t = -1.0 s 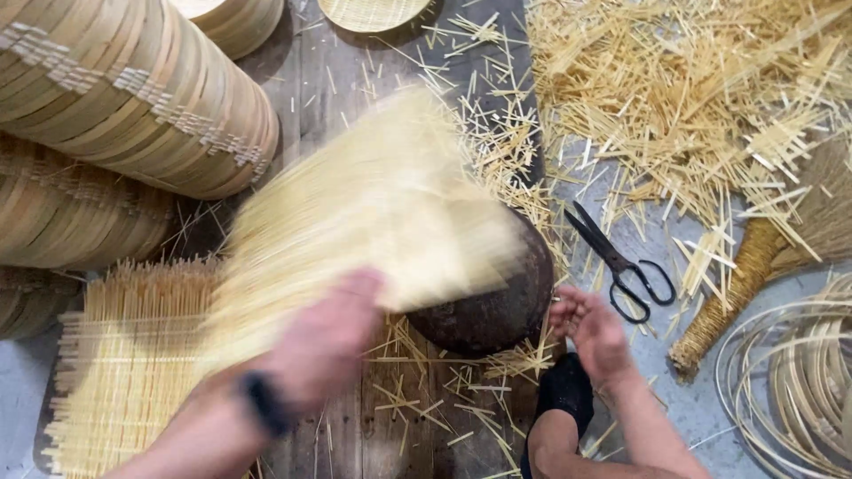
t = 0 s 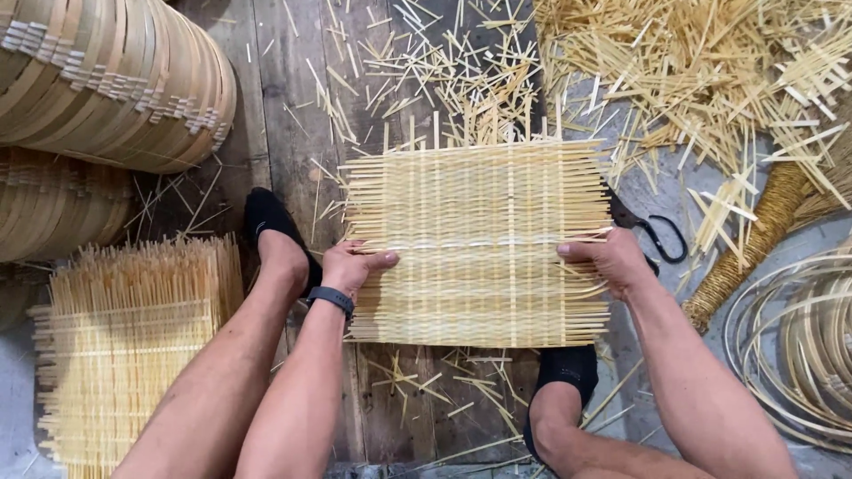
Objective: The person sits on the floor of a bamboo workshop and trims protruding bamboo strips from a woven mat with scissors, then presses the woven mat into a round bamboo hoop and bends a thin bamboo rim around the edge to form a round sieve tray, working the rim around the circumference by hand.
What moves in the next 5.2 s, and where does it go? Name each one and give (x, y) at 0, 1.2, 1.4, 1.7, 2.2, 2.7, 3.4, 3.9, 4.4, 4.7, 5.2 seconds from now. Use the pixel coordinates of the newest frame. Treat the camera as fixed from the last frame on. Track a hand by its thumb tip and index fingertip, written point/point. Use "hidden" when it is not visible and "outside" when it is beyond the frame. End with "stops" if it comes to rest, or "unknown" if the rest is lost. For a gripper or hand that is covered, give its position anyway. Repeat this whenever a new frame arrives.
round bamboo hoop: hidden outside outside outside (557, 255) (501, 165) (497, 173) (474, 163) (466, 226) (482, 173) (457, 165)
left hand: (395, 256)/(380, 244) (476, 338)/(497, 261) (472, 340)/(490, 262) (525, 228)/(526, 203) (413, 178)/(426, 215) (378, 193)/(392, 224) (360, 166)/(376, 195) (336, 167)/(356, 193) (358, 148)/(359, 175) (354, 184)/(388, 191) (337, 195)/(351, 210)
right hand: (564, 251)/(564, 239) outside outside outside (674, 110)/(667, 139) (671, 119)/(616, 153) (647, 159)/(627, 141) (609, 186)/(605, 151) (594, 206)/(583, 169) (620, 186)/(604, 163) (585, 210)/(576, 178)

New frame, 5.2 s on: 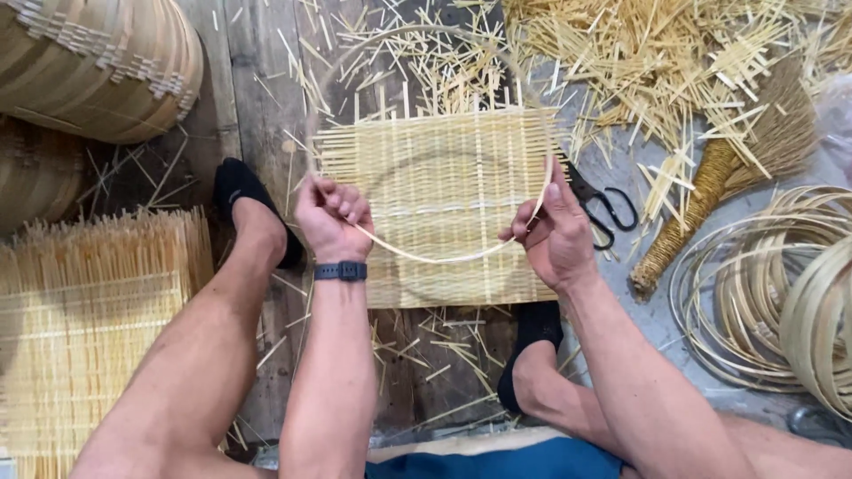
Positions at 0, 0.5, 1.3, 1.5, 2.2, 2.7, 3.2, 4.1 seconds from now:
woven bamboo mat: (439, 209) (439, 209) (439, 209) (439, 209) (439, 209) (439, 185) (431, 181) (441, 200)
round bamboo hoop: (430, 144) (442, 207) (445, 205) (442, 207) (441, 211) (447, 205) (435, 207) (444, 215)
left hand: (304, 176)/(321, 191) (348, 205)/(341, 194) (358, 216)/(349, 209) (358, 215)/(349, 209) (355, 220)/(348, 217) (392, 142)/(380, 123) (415, 121)/(418, 114) (424, 118)/(413, 139)
right hand: (552, 184)/(541, 156) (525, 196)/(529, 187) (527, 197)/(537, 192) (522, 200)/(532, 195) (522, 202)/(531, 197) (416, 283)/(424, 227) (420, 231)/(419, 206) (480, 130)/(486, 158)

